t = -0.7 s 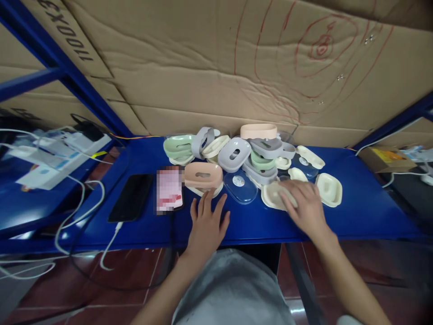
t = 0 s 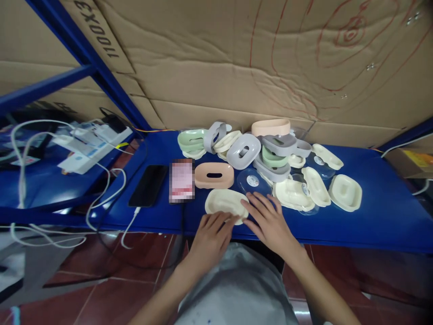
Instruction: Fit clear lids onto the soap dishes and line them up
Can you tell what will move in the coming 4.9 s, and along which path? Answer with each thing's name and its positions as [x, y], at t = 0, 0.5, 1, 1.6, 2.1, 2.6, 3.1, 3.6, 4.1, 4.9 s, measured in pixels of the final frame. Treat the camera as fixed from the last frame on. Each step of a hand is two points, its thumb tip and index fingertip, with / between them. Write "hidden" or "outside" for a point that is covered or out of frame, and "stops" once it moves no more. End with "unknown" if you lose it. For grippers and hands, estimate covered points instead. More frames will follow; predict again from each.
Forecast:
peach slotted soap dish tray: [214, 175] [213, 181] [240, 213] [236, 217] [226, 220] [228, 221] [238, 220] [240, 219] [240, 220] [249, 227]
cream soap dish base: [227, 205] [237, 219] [248, 233] hidden hidden hidden hidden hidden hidden hidden
clear plastic lid: [254, 183] [254, 183] [254, 183] [254, 183] [253, 194] [259, 202] [239, 215] [239, 215] [239, 217] [248, 225]
left hand: [228, 226]/[239, 217] [213, 200]/[218, 186] [229, 227]/[244, 224] [229, 235]/[235, 228] [224, 236]/[227, 231] [221, 238]/[225, 234] [232, 235]/[231, 222] [232, 237]/[231, 223] [231, 236]/[233, 222] [232, 242]/[232, 227]
right hand: [246, 221]/[238, 205] [254, 236]/[249, 223] [257, 239]/[262, 220] [252, 238]/[241, 225] [259, 219]/[259, 199] [268, 227]/[269, 211] [260, 235]/[255, 222] [259, 235]/[253, 220] [260, 235]/[256, 222] [264, 237]/[264, 221]

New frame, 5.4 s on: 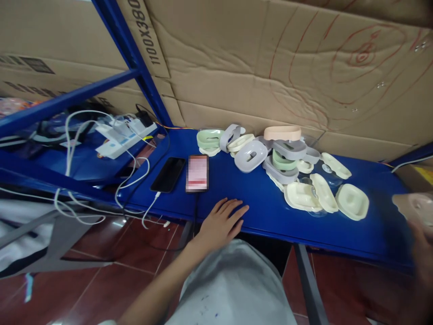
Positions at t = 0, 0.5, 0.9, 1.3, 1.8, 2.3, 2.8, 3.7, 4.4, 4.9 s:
peach slotted soap dish tray: [332, 212] [398, 210] stops
clear plastic lid: [332, 212] [407, 211] stops
cream soap dish base: [302, 197] [302, 197] [289, 198] [261, 205] [249, 207] [250, 217] hidden hidden hidden hidden
gray slotted soap dish tray: [251, 155] [251, 155] [251, 155] [251, 155] [250, 156] [250, 200] [253, 202] stops
clear plastic lid: [315, 198] [315, 198] [309, 197] [301, 197] [303, 196] [305, 194] [305, 194] [302, 194] [254, 202] [253, 201]
left hand: [240, 220]/[248, 208] [239, 218]/[246, 211] [271, 222]/[277, 208] [251, 224]/[255, 216] [240, 222]/[243, 217] [240, 219]/[247, 210] [245, 219]/[249, 214] [243, 222]/[248, 216] [242, 224]/[246, 205] [242, 223]/[244, 206]

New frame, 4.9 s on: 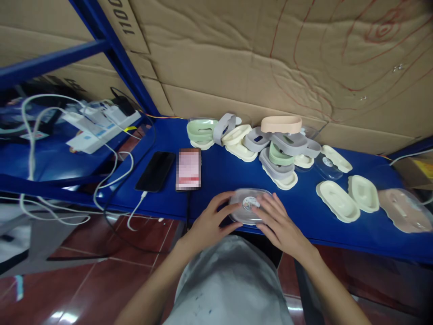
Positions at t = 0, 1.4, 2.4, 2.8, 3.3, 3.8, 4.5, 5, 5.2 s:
gray slotted soap dish tray: [251, 208] [380, 164] [368, 166] stops
clear plastic lid: [251, 204] [382, 161] [370, 163] stops
cream soap dish base: [338, 201] [338, 201] [265, 205] [250, 207] [252, 217] [253, 225] hidden hidden hidden
gray slotted soap dish tray: [277, 168] [277, 168] [277, 168] [274, 170] [258, 193] [254, 208] [252, 206] [251, 210] [251, 210]
clear plastic lid: hidden hidden hidden hidden hidden hidden [271, 135] [263, 196] [251, 206]
left hand: [238, 223]/[240, 206] [237, 215]/[241, 203] [242, 224]/[251, 211] [240, 220]/[244, 215] [240, 219]/[246, 204] [241, 221]/[247, 212] [241, 221]/[246, 212] [241, 225]/[241, 203] [240, 225]/[242, 201]
right hand: [259, 225]/[250, 209] [373, 170]/[390, 162] [272, 226]/[264, 211] [277, 180]/[277, 171] [273, 216]/[268, 208] [262, 232]/[256, 220] [271, 140]/[276, 131] [273, 216]/[278, 204] [261, 226]/[264, 212]

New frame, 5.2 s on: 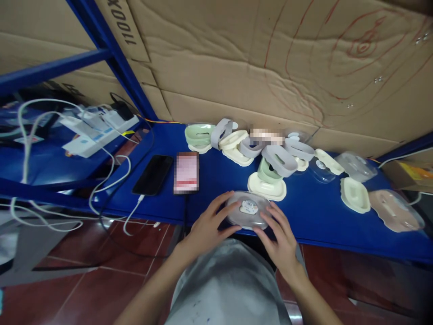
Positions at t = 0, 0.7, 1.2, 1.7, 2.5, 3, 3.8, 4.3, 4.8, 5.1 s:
gray slotted soap dish tray: [249, 211] [251, 213] [252, 215] [252, 214] [254, 213] [256, 212] [362, 205] stops
clear plastic lid: [249, 208] [251, 210] [253, 212] [253, 211] [255, 210] [257, 209] [365, 203] stops
cream soap dish base: [267, 187] [267, 187] [267, 187] [267, 187] [267, 187] [267, 187] [267, 187] [261, 192] [250, 204] [251, 203]
green slotted soap dish tray: [269, 172] [269, 172] [269, 172] [269, 172] [269, 172] [269, 172] [269, 172] [269, 172] [269, 176] [278, 178]
cream soap dish base: [355, 195] [355, 195] [355, 195] [355, 195] [329, 202] stops
left hand: [238, 226]/[240, 202] [238, 226]/[244, 208] [236, 226]/[244, 210] [236, 225]/[243, 207] [237, 224]/[244, 208] [234, 223]/[243, 211] [241, 218]/[247, 204] [251, 214]/[256, 203] [241, 219]/[242, 217] [240, 216]/[244, 209]
right hand: [259, 227]/[262, 212] [257, 231]/[262, 212] [257, 234]/[258, 214] [257, 234]/[257, 213] [307, 226]/[312, 209] [262, 229]/[266, 206] [350, 211]/[386, 213] [330, 205]/[335, 196] [266, 191]/[269, 177] [292, 194]/[290, 187]

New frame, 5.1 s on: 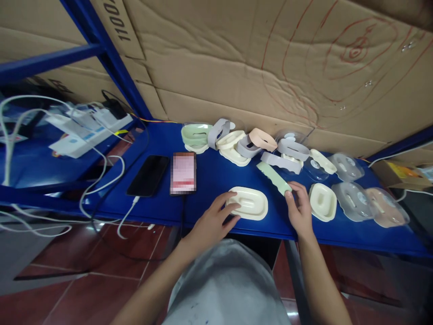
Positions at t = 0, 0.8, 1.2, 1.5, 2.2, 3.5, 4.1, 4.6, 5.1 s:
cream soap dish base: [248, 203] [247, 213] hidden hidden hidden hidden hidden hidden hidden
green slotted soap dish tray: [274, 178] [249, 199] [249, 199] [249, 200] [254, 205] [254, 203] [253, 203] [252, 207] [288, 206]
clear plastic lid: hidden [296, 174] [298, 175] [296, 174] [256, 197] [256, 200] [254, 199] [254, 205] [291, 204]
cream soap dish base: [323, 202] [323, 202] [323, 202] [323, 202] [323, 202] [323, 202] [323, 202] [296, 197] [290, 200]
left hand: [237, 216]/[241, 210] [236, 212]/[242, 205] [237, 212]/[242, 206] [237, 213]/[241, 206] [242, 220]/[247, 199] [241, 217]/[246, 198] [241, 217]/[242, 198] [240, 223]/[239, 204] [241, 227]/[241, 198]
right hand: [288, 193]/[285, 187] [257, 219]/[249, 208] [290, 175]/[289, 174] [315, 169]/[306, 175] [281, 190]/[275, 185] [262, 220]/[264, 203] [264, 221]/[265, 201] [294, 215]/[299, 199] [284, 225]/[303, 208]

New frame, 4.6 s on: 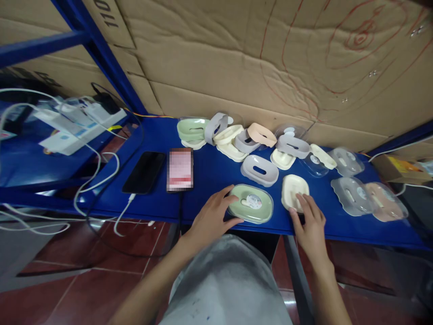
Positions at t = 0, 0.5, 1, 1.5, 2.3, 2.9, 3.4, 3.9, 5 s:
green slotted soap dish tray: [250, 204] [287, 203] [329, 198] [332, 201] stops
clear plastic lid: [252, 201] [290, 200] [331, 195] [335, 198] stops
cream soap dish base: [295, 193] [289, 196] [284, 198] [255, 218] [249, 206] [246, 201] [248, 214] hidden hidden
gray slotted soap dish tray: [259, 170] [259, 170] [259, 170] [259, 170] [276, 179] [270, 176] [244, 200] stops
clear plastic lid: [316, 164] [316, 164] [316, 164] [316, 164] [316, 164] [316, 164] [316, 164] [314, 164] [245, 193]
left hand: [239, 220]/[238, 201] [240, 223]/[240, 195] [238, 214]/[244, 200] [231, 221]/[252, 214] [242, 223]/[244, 212] [239, 217]/[243, 205] [238, 214]/[242, 206] [238, 214]/[242, 206] [235, 211]/[241, 191]
right hand: [294, 211]/[298, 195] [283, 221]/[303, 204] [308, 207]/[325, 194] [249, 245]/[244, 237] [271, 196]/[273, 191] [272, 194]/[272, 183] [255, 221]/[247, 209] [295, 167]/[305, 159] [252, 215]/[238, 200]

